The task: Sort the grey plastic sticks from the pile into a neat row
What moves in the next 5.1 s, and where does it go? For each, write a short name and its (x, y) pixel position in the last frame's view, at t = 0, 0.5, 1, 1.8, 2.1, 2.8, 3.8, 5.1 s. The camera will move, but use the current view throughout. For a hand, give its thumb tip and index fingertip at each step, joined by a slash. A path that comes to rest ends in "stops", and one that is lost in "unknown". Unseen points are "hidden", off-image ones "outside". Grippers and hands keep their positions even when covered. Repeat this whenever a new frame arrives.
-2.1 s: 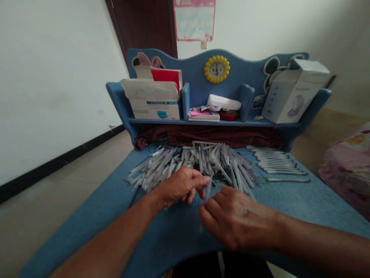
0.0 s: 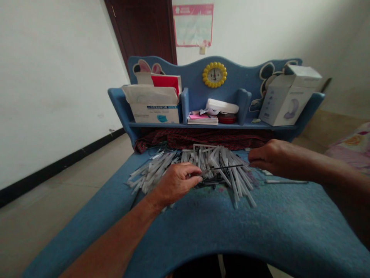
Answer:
thin black stick: (228, 167) (222, 170) hidden hidden hidden hidden hidden hidden
left hand: (200, 179)/(203, 177) (203, 185)/(206, 183) (197, 170)/(197, 166) (201, 176)/(201, 173) (205, 181)/(204, 178) (206, 185)/(206, 182) (205, 186)/(206, 186) (206, 188)/(204, 187)
right hand: (251, 164)/(260, 170) (238, 162)/(245, 169) (218, 176)/(219, 180) (214, 177)/(214, 178) (215, 172)/(217, 167) (215, 178)/(215, 173) (213, 179)/(212, 181) (210, 176)/(214, 179)

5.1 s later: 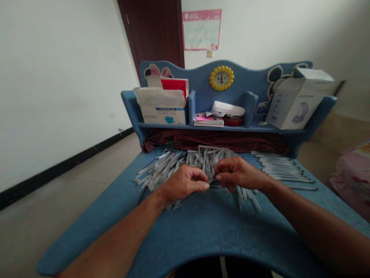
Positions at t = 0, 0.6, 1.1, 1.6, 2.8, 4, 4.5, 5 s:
grey translucent plastic stick: hidden hidden hidden hidden (171, 153) (191, 158) (191, 158) (192, 161)
left hand: (210, 188)/(209, 187) (212, 195)/(210, 192) (210, 195)/(205, 193) (198, 176)/(195, 179) (179, 149)/(176, 152) (187, 155)/(183, 153) (190, 157)/(189, 156) (193, 160)/(191, 159)
right hand: (215, 177)/(218, 179) (213, 181)/(222, 187) (212, 179)/(224, 186) (204, 157)/(209, 166) (202, 166)/(203, 160) (206, 170)/(208, 164) (207, 170)/(207, 173) (207, 173)/(208, 175)

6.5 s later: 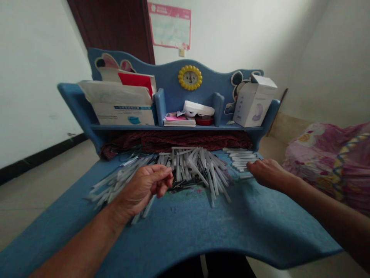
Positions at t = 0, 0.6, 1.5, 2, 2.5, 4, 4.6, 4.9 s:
grey translucent plastic stick: (247, 176) (248, 179) (256, 183) stops
grey translucent plastic stick: hidden hidden hidden hidden hidden (149, 165) (150, 164) (156, 168)
left hand: (174, 171)/(171, 180) (165, 168)/(163, 175) (163, 184)/(159, 189) (160, 192)/(157, 196) (159, 188)/(156, 193) (150, 162)/(147, 165) (149, 161)/(147, 164) (153, 164)/(152, 165)
right hand: (256, 169)/(253, 172) (254, 172)/(249, 176) (184, 185)/(185, 186) (185, 184)/(188, 184) (192, 186)/(191, 188) (173, 185)/(175, 189) (175, 180)/(178, 185) (176, 179)/(173, 175)

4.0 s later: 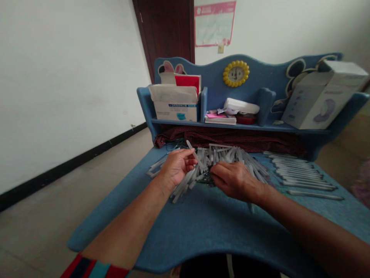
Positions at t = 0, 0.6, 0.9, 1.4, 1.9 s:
grey translucent plastic stick: (194, 153) (195, 153) (200, 157) (198, 153) (194, 137)
left hand: (195, 151)/(193, 153) (194, 150)/(193, 152) (197, 153)/(196, 154) (194, 153)/(195, 152) (180, 144)/(183, 141)
right hand: (215, 175)/(216, 179) (217, 171)/(218, 175) (218, 169)/(214, 166) (202, 156)/(198, 152) (214, 103)/(208, 123)

